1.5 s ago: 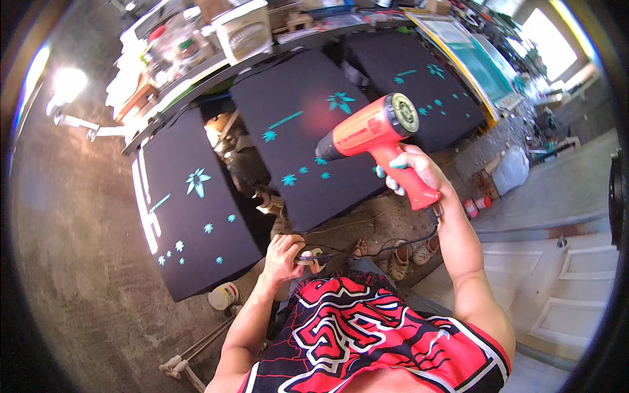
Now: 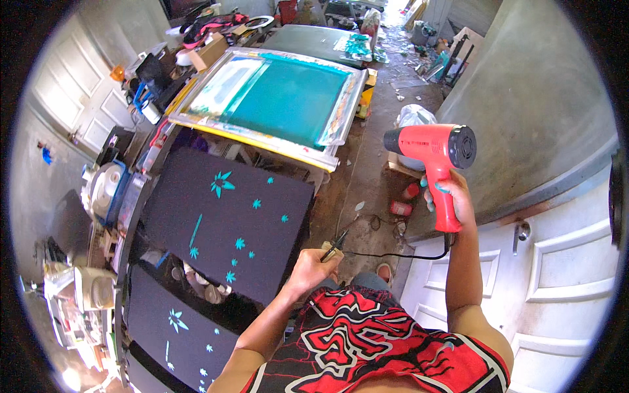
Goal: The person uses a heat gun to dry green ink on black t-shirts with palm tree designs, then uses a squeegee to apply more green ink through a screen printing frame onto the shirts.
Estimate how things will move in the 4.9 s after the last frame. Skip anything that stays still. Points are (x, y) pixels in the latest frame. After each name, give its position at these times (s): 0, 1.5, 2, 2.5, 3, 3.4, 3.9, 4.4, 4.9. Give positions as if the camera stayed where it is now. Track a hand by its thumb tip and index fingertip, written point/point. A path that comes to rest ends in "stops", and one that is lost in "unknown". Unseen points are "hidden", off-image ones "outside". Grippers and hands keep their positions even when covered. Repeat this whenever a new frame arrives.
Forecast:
red heat gun: (432, 152) (391, 24) (359, 25) (329, 39) (330, 40) (339, 29) stops
cream power strip: (331, 253) (395, 33) (355, 26) (330, 38) (334, 48) stops
left hand: (340, 258)/(337, 262) (400, 63)/(397, 61) (373, 51)/(370, 53) (346, 58)/(342, 62) (357, 69)/(346, 74) (371, 72)/(360, 72) (331, 139)/(330, 142) (300, 171)/(296, 180) (301, 167)/(307, 174)
right hand: (440, 184)/(429, 172) (394, 30)/(391, 27) (369, 29)/(368, 24) (340, 43)/(337, 37) (339, 43)/(336, 37) (345, 42)/(341, 35) (348, 73)/(343, 71) (334, 75)/(337, 82) (334, 67)/(336, 72)

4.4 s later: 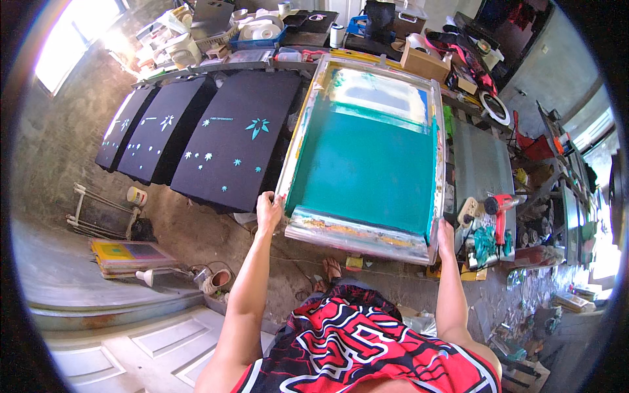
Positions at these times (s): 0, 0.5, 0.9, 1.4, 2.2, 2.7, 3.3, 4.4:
screen printing frame with green ink: (367, 155) (367, 155) (367, 155) (164, 192) (128, 173) (136, 147) (133, 136) (136, 140)
long metal squeegee: (359, 237) (359, 237) (359, 237) (197, 253) (140, 209) (138, 189) (121, 182) (126, 184)
left hand: (279, 194)/(273, 193) (274, 193)/(276, 202) (197, 217)/(205, 225) (144, 279)/(152, 283) (112, 237)/(117, 241) (109, 204)/(114, 206) (103, 171)/(105, 176) (108, 168)/(110, 173)
right hand: (441, 218)/(435, 225) (448, 215)/(442, 219) (378, 164)/(375, 172) (232, 165)/(236, 171) (163, 144)/(168, 146) (168, 136)/(172, 139) (146, 154)/(150, 158) (153, 164)/(157, 169)

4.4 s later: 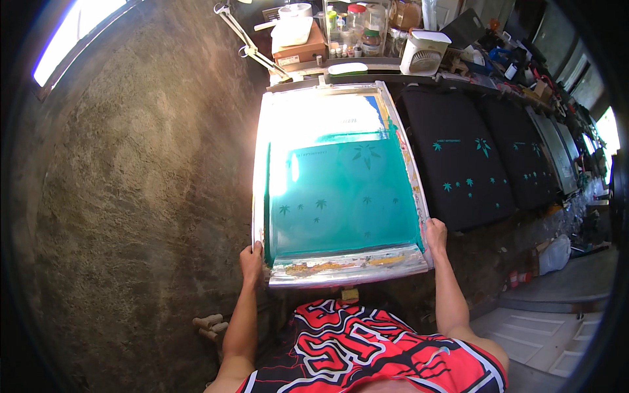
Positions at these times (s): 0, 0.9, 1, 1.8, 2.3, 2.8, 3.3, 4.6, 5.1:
screen printing frame with green ink: (338, 180) (347, 183) (347, 183) (355, 184) stops
long metal squeegee: (348, 266) (359, 273) (360, 273) (359, 264) (362, 271) (359, 242) (345, 166) (364, 269) (363, 256)
left hand: (257, 242)/(261, 251) (272, 247)/(271, 257) (272, 247)/(271, 257) (299, 275)/(305, 263) (302, 281)/(306, 270) (301, 252)/(305, 241) (296, 175)/(299, 166) (307, 277)/(308, 269) (306, 264)/(309, 253)
right hand: (428, 218)/(427, 226) (436, 223)/(435, 228) (436, 222)/(436, 227) (423, 258)/(416, 246) (425, 264)/(422, 257) (417, 230)/(413, 221) (399, 159)/(394, 154) (427, 260)/(424, 252) (422, 242)/(417, 232)

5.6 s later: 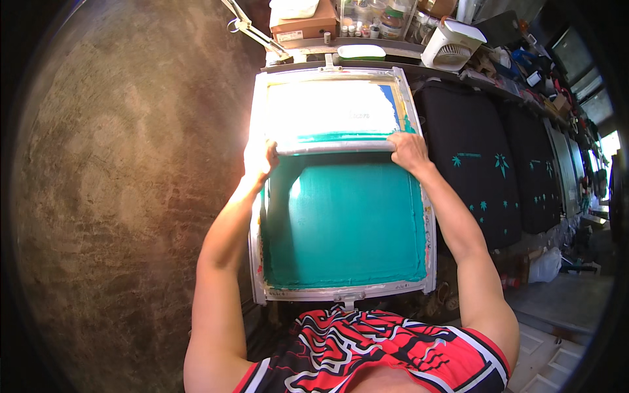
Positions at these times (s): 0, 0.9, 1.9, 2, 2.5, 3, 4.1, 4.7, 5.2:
screen printing frame with green ink: (340, 182) (340, 182) (340, 182) (340, 182) (340, 182) (340, 182) (343, 196) stops
long metal squeegee: (334, 146) (343, 281) (341, 212) (338, 186) (336, 133) (347, 252) (351, 287) (349, 284) (349, 293)
left hand: (273, 152)/(275, 150) (282, 290)/(285, 283) (276, 227)/(282, 218) (274, 197)/(279, 189) (273, 139)/(275, 138) (281, 261)/(285, 256) (249, 274)/(247, 264) (249, 253)/(254, 262) (247, 257)/(253, 266)
right hand: (400, 148)/(394, 143) (404, 282)/(402, 272) (407, 207)/(402, 202) (403, 184)/(398, 178) (399, 135)/(396, 134) (410, 249)/(407, 240) (436, 270)/(435, 252) (437, 246)/(434, 251) (440, 256)/(438, 260)

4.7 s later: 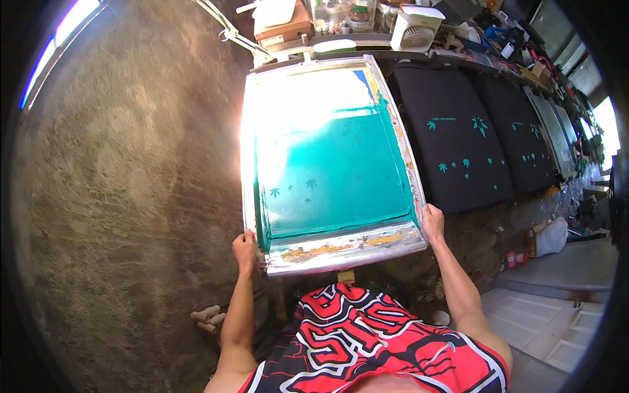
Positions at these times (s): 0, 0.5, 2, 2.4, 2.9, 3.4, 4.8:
long metal squeegee: (344, 251) (344, 257) (348, 251) (351, 251) (350, 253) (346, 253) (315, 113)
left hand: (247, 229)/(252, 238) (244, 231)/(251, 240) (254, 230)/(258, 239) (255, 230)/(257, 239) (256, 230)/(258, 240) (255, 231)/(250, 230) (259, 126)/(261, 124)
right hand: (426, 205)/(424, 212) (430, 212)/(429, 218) (433, 209)/(433, 215) (435, 208)/(436, 214) (432, 208)/(435, 215) (430, 206)/(430, 209) (376, 105)/(373, 105)

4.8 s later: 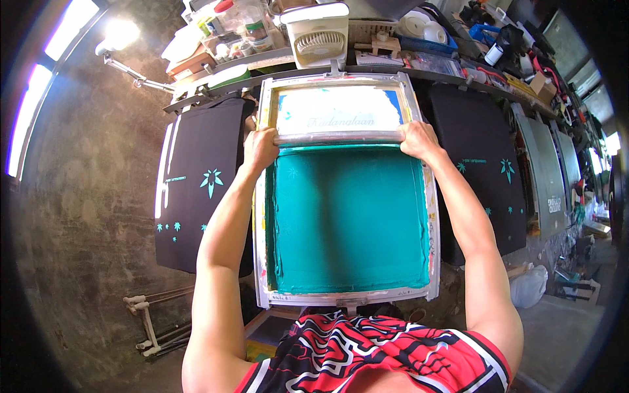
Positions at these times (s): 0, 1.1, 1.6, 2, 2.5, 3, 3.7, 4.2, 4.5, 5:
long metal squeegee: (339, 139) (347, 279) (352, 287) (344, 206) (341, 139) (349, 253) (349, 288) (350, 285) (350, 291) (342, 172)
left hand: (272, 143)/(275, 141) (281, 285)/(283, 279) (291, 302)/(293, 293) (279, 217)/(283, 211) (277, 142)/(279, 140) (280, 260)/(284, 257) (285, 296)/(288, 287) (284, 293)/(286, 283) (291, 299)/(290, 289) (278, 177)/(283, 171)
right hand: (407, 141)/(403, 139) (416, 277)/(413, 273) (419, 279)/(415, 273) (409, 202)/(406, 198) (407, 141)/(403, 139) (416, 248)/(412, 242) (414, 286)/(410, 276) (419, 284)/(415, 275) (417, 286)/(413, 278) (408, 171)/(403, 166)

